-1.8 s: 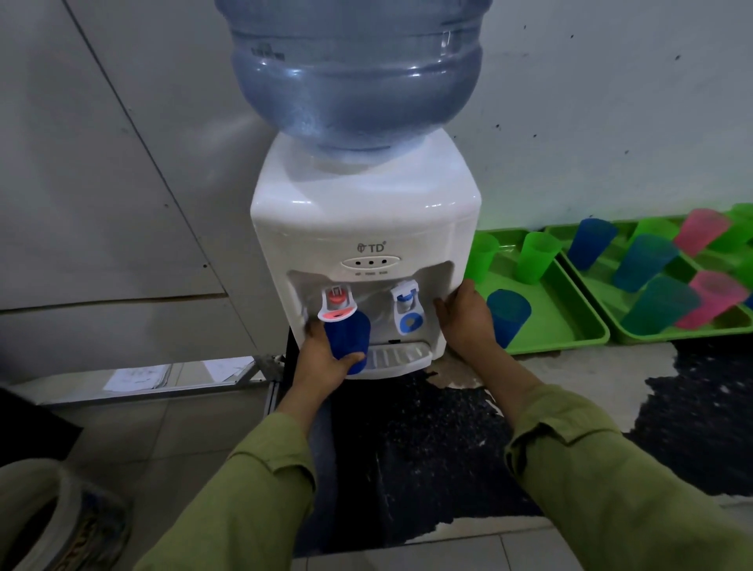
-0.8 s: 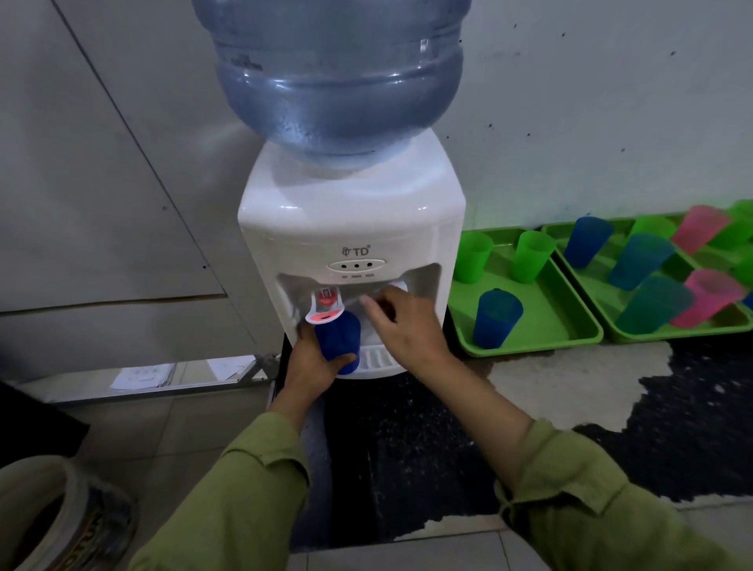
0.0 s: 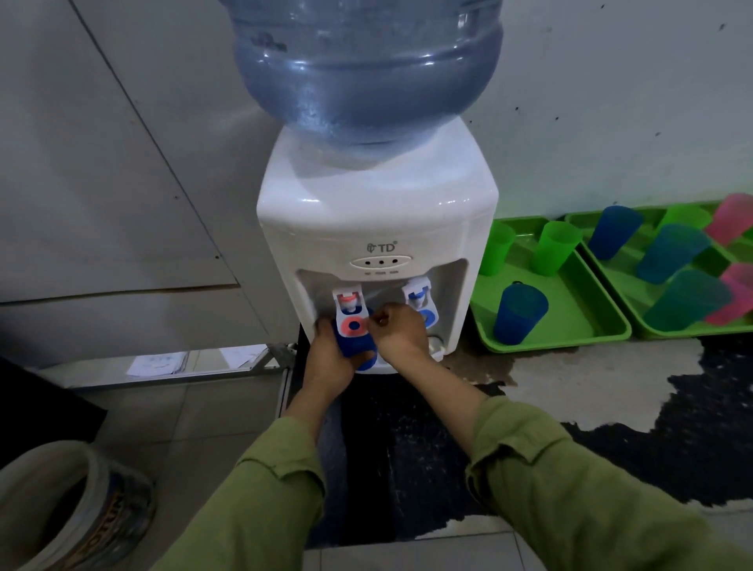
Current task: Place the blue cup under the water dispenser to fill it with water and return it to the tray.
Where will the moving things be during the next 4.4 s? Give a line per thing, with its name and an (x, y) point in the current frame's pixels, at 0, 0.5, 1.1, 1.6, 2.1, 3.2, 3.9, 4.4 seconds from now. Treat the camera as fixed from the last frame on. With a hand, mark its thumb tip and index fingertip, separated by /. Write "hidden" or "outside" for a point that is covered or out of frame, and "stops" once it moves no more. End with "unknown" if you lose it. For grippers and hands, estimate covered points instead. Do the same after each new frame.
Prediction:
blue plastic cup: (355, 347) (364, 353) (444, 376) (582, 332) (593, 296) (587, 307) stops
blue plastic cup: (519, 313) (519, 313) (519, 313) (519, 313) (519, 313) (519, 313) (519, 304) (480, 336)
left hand: (370, 354)/(343, 326) (380, 373)/(351, 337) (463, 398)/(431, 353) (611, 352)/(570, 309) (620, 310)/(578, 277) (577, 338)/(561, 319) (484, 365)/(469, 343) (484, 375)/(457, 329)
right hand: (370, 318)/(370, 327) (404, 356)/(407, 359) (519, 372)/(528, 369) (635, 329)/(629, 317) (628, 323)/(623, 299) (603, 359)/(598, 343) (510, 313)/(540, 282) (467, 350)/(499, 308)

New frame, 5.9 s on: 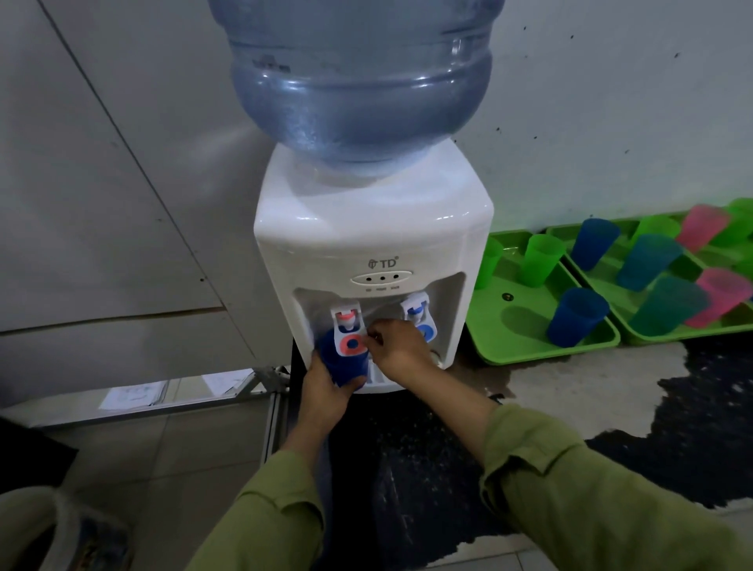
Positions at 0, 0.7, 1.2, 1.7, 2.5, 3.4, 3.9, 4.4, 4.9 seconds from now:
blue plastic cup: (339, 361) (342, 357) (344, 356) (346, 357) (346, 356) (345, 357) (342, 358) (341, 363) (352, 377)
red and white tap lever: (351, 344) (347, 333) (345, 329) (345, 329) (345, 329) (345, 329) (344, 333) (350, 344) (351, 345)
left hand: (365, 380)/(335, 340) (365, 379)/(333, 340) (367, 379)/(328, 340) (366, 380)/(328, 340) (365, 378)/(328, 341) (366, 378)/(326, 341) (364, 379)/(330, 344) (362, 379)/(331, 348) (372, 400)/(345, 365)
right hand: (361, 333)/(372, 348) (363, 323)/(364, 342) (416, 266)/(435, 245) (417, 236)/(432, 195) (414, 237)/(430, 195) (413, 238)/(434, 201) (355, 321)/(371, 349) (361, 337)/(368, 351) (379, 369)/(387, 366)

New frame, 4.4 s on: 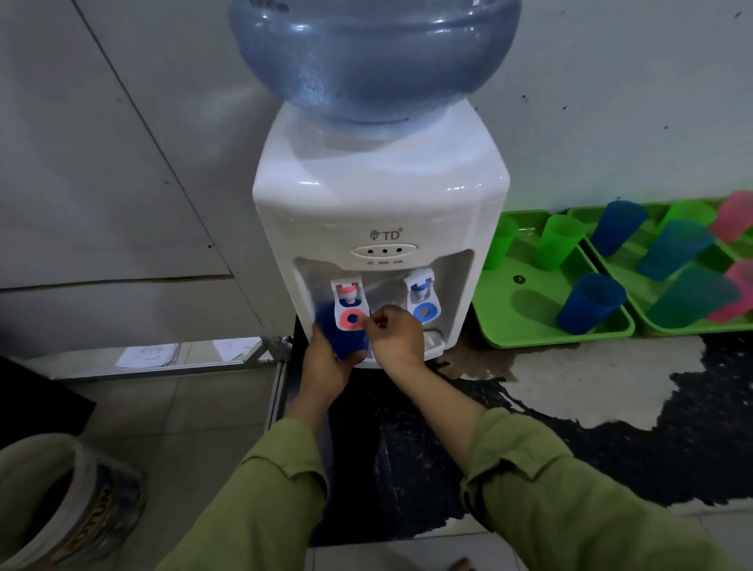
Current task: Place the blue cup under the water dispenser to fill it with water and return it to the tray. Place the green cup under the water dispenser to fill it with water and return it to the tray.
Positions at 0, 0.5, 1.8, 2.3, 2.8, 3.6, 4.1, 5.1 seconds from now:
blue plastic cup: (341, 337) (352, 349) (526, 301) (511, 300) (519, 302) stops
green plastic cup: (559, 241) (559, 241) (559, 241) (559, 241) (559, 241) (566, 235) (596, 199) (440, 374)
left hand: (362, 353)/(333, 321) (371, 375)/(346, 338) (507, 342)/(493, 314) (495, 328)/(486, 311) (537, 245)/(531, 237) (583, 244)/(543, 214) (618, 210)/(577, 183) (477, 378)/(429, 338)
right hand: (362, 312)/(370, 326) (380, 345)/(388, 342) (525, 305)/(549, 273) (516, 309)/(532, 277) (590, 220)/(589, 219) (598, 280)/(592, 252) (608, 246)/(604, 232) (475, 301)/(475, 292)

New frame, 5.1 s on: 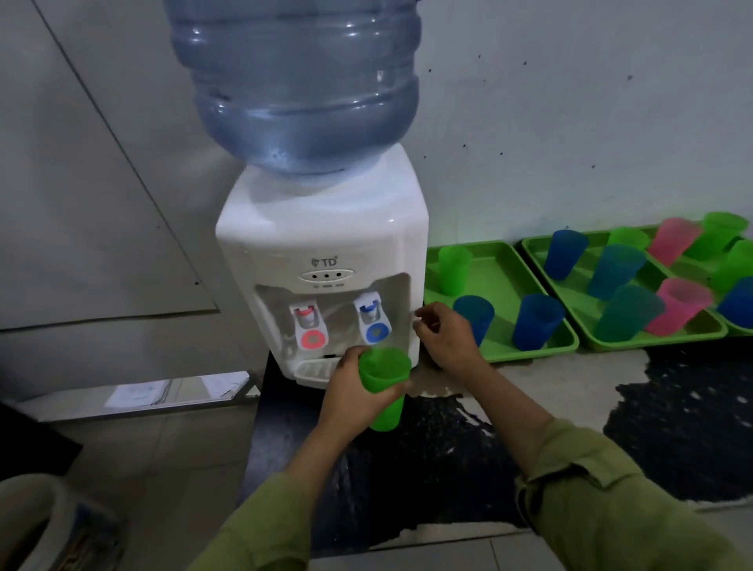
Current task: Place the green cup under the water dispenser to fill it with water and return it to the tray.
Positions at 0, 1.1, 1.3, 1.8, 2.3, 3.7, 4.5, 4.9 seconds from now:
green plastic cup: (385, 385) (376, 350) (375, 352) (386, 352) (384, 350) stops
blue and white tap lever: (376, 332) (376, 332) (376, 332) (377, 332) (370, 339) (357, 329) stops
left hand: (413, 385)/(377, 353) (397, 360)/(364, 326) (387, 361)/(363, 328) (360, 327)/(356, 328) (351, 330)/(358, 324) (341, 316)/(347, 319) stops
right hand: (416, 319)/(419, 312) (401, 363)/(404, 344) (378, 379)/(392, 353) (369, 366)/(393, 341) stops

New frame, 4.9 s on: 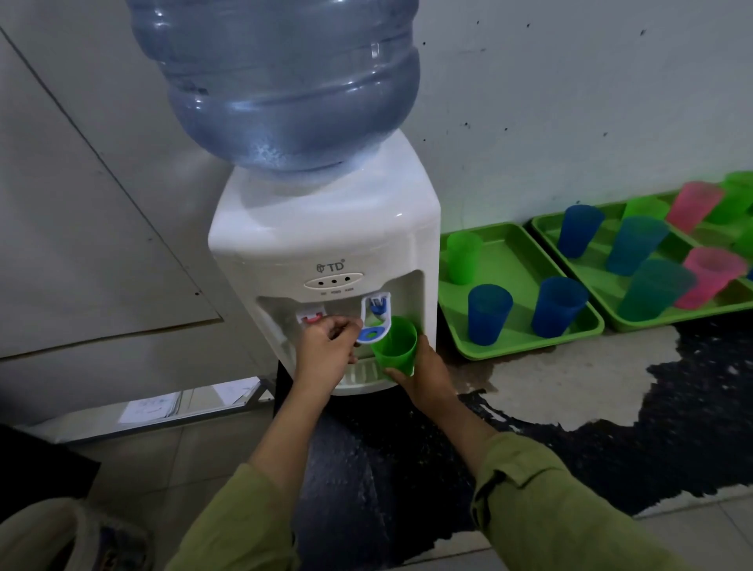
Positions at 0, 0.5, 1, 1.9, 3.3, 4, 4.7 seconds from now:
green plastic cup: (397, 346) (396, 346) (397, 350) (400, 357) (522, 229) (522, 252) (527, 253)
blue and white tap lever: (371, 333) (371, 333) (382, 336) (389, 334) stops
left hand: (357, 319)/(361, 322) (356, 319)/(360, 323) (370, 333)/(368, 327) (371, 340)/(369, 332) (475, 325)/(459, 306) (455, 318)/(450, 299) (484, 250)/(452, 230)
right hand: (386, 370)/(410, 338) (386, 370)/(411, 335) (386, 371)/(410, 334) (384, 376)/(410, 344) (511, 252)/(534, 224) (521, 267)/(533, 244) (546, 272)/(547, 256)

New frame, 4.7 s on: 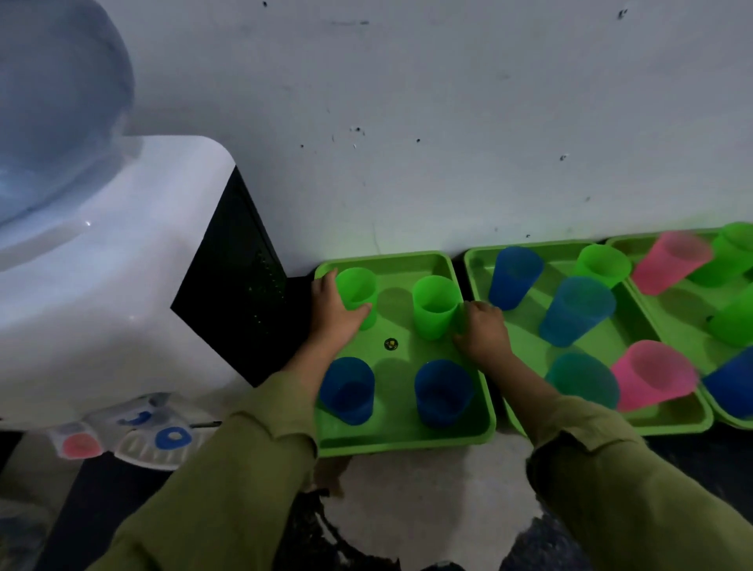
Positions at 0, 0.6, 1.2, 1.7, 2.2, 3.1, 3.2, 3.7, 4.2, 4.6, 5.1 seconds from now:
green plastic cup: (358, 295) (359, 286) (353, 317) (246, 456) (153, 458) (132, 446) (123, 446) (129, 454) (133, 436) stops
red and white tap lever: (80, 445) (80, 445) (80, 445) (80, 445) (80, 445) (80, 445) (80, 445) (44, 473) outside (16, 459) (20, 451)
left hand: (368, 304)/(335, 270) (375, 287)/(336, 261) (357, 350)/(316, 278) (155, 500)/(137, 448) (25, 460)/(18, 442) (99, 491)/(82, 441) (103, 484)/(78, 445) (100, 474)/(87, 432) (110, 476)/(91, 423) (113, 471)/(91, 417) (112, 472)/(90, 413)
right hand: (454, 334)/(464, 311) (464, 320)/(474, 296) (322, 378)/(353, 314) (186, 521)/(222, 469) (91, 522)/(145, 462) (114, 483)/(132, 442) (97, 464)/(117, 434) (68, 464)/(67, 481) (12, 457)/(6, 489) (55, 434)/(30, 473) (51, 432)/(66, 454)

